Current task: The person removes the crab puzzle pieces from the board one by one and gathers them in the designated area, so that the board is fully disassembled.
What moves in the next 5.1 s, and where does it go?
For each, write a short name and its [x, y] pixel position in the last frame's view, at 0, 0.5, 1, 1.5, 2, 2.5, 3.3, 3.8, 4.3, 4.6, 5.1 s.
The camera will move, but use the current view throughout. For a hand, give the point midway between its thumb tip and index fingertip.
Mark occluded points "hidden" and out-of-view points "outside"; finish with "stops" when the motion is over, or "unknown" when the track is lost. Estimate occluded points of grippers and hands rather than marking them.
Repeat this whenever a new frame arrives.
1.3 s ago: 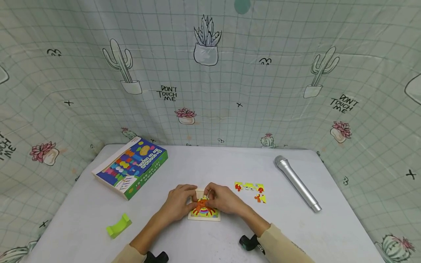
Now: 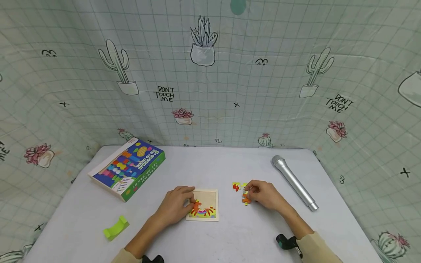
yellow-orange crab side puzzle piece: [196, 205] [196, 205] [196, 205] [196, 205] [196, 205] [196, 205] [196, 205] [194, 205] [196, 202] [209, 199] [234, 196]
right hand: [249, 192] [249, 190] [249, 191] [248, 196] [248, 196] [233, 195] [199, 201] [198, 201] [201, 198] [213, 194] [236, 193]

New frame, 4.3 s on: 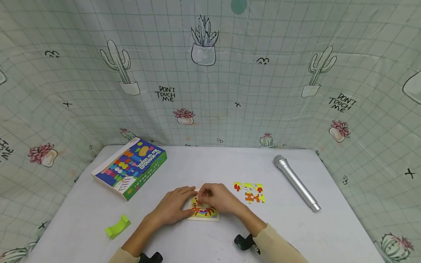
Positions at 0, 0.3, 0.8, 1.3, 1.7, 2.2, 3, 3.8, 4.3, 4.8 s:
yellow-orange crab side puzzle piece: [197, 202] [209, 199] [235, 196] [237, 195] stops
right hand: [202, 198] [214, 194] [237, 193] [240, 191] [240, 191] [237, 192] [216, 210] [215, 207] stops

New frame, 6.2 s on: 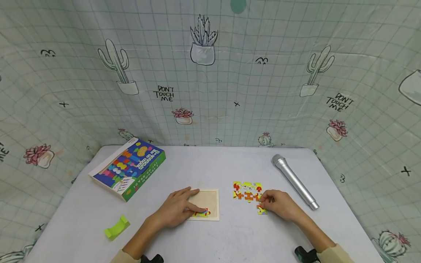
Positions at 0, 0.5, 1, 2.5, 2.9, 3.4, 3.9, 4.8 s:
rainbow striped puzzle piece: [203, 214] [203, 214] [203, 214] [203, 213] [213, 209] [239, 205] [249, 209] [249, 208]
right hand: [262, 202] [257, 199] [221, 203] [207, 210] [217, 204] [242, 201] [252, 204] [252, 203]

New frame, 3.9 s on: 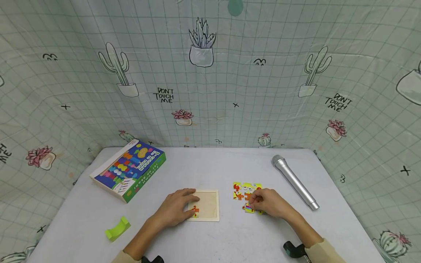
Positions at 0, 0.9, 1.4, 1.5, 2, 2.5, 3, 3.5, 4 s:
crab legs corner puzzle piece: [195, 212] [195, 212] [195, 212] [195, 212] [195, 212] [194, 212] [199, 209] [227, 208] [236, 206]
right hand: [252, 204] [252, 204] [227, 202] [218, 204] [198, 208] [196, 208] [201, 202] [229, 201] [237, 200]

